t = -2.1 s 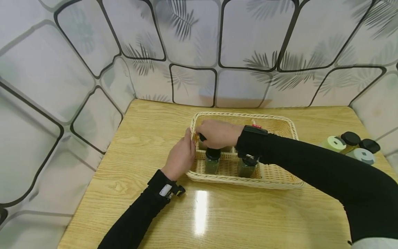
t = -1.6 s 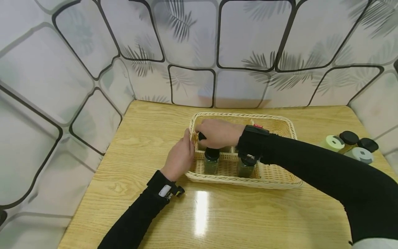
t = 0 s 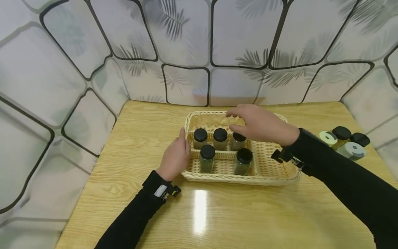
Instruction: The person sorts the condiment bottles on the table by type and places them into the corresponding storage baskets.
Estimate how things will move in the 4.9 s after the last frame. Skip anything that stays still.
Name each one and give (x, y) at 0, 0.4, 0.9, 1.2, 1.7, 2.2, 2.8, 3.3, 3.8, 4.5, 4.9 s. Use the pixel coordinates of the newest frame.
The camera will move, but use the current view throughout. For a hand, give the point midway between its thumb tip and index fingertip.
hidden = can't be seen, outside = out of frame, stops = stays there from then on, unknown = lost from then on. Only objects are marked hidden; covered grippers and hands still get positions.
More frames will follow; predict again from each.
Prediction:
right hand: (227, 123) (239, 121) (264, 120) (276, 121) (290, 124) (301, 127) (307, 127) (308, 129) (312, 137) stops

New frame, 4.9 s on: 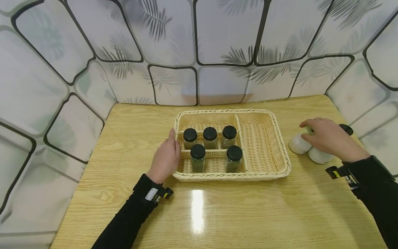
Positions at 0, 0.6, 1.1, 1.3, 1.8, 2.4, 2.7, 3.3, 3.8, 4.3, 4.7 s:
small jar of yellow spice with black lid: (322, 126) (322, 126) (322, 126) (322, 126) (321, 127) (320, 127) (319, 127) (321, 117) (315, 108) (302, 102) (289, 99)
right hand: (300, 131) (304, 122) (315, 121) (317, 122) (320, 125) (321, 124) (320, 123) (323, 109) (317, 99) (302, 94) (288, 90)

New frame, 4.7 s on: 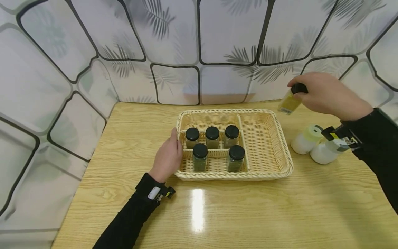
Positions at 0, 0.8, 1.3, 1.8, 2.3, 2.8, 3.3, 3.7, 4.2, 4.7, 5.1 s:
small jar of yellow spice with black lid: (292, 99) (258, 99) (241, 102) (225, 106) (211, 113) (201, 118) (195, 120) (192, 120) stops
left hand: (178, 134) (177, 134) (179, 139) stops
right hand: (291, 90) (255, 91) (238, 95) (221, 99) (205, 107) (196, 113) (190, 118) (188, 118) stops

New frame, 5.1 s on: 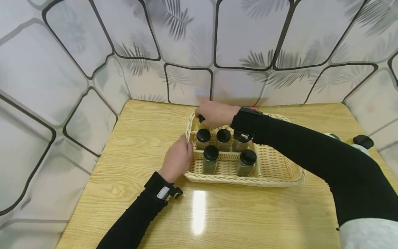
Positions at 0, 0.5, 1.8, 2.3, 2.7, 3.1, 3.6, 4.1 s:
right hand: (199, 121) (199, 122) (202, 121) (205, 118) (217, 113) (236, 111) (262, 110) (291, 108)

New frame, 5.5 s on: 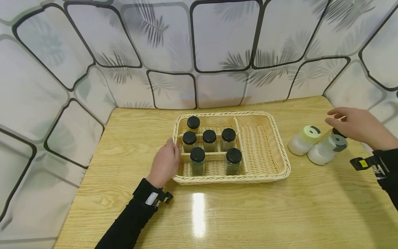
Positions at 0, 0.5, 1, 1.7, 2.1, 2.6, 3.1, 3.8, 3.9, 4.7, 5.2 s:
square jar of yellow powder with black lid: (334, 133) (334, 133) (332, 132) (331, 131) (329, 127) (322, 118) (312, 108) (290, 101) (285, 101) (260, 101) (247, 105)
right hand: (328, 116) (334, 124) (334, 127) (335, 128) (335, 120) (327, 108) (316, 98) (293, 91) (289, 91) (260, 92) (247, 97)

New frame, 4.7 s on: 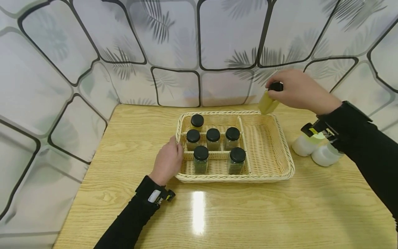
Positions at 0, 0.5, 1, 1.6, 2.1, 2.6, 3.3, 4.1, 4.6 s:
square jar of yellow powder with black lid: (270, 100) (257, 103) (245, 107) (233, 114) (228, 118) (227, 121) stops
right hand: (267, 91) (252, 96) (242, 100) (228, 109) (224, 114) (222, 119) (221, 123) stops

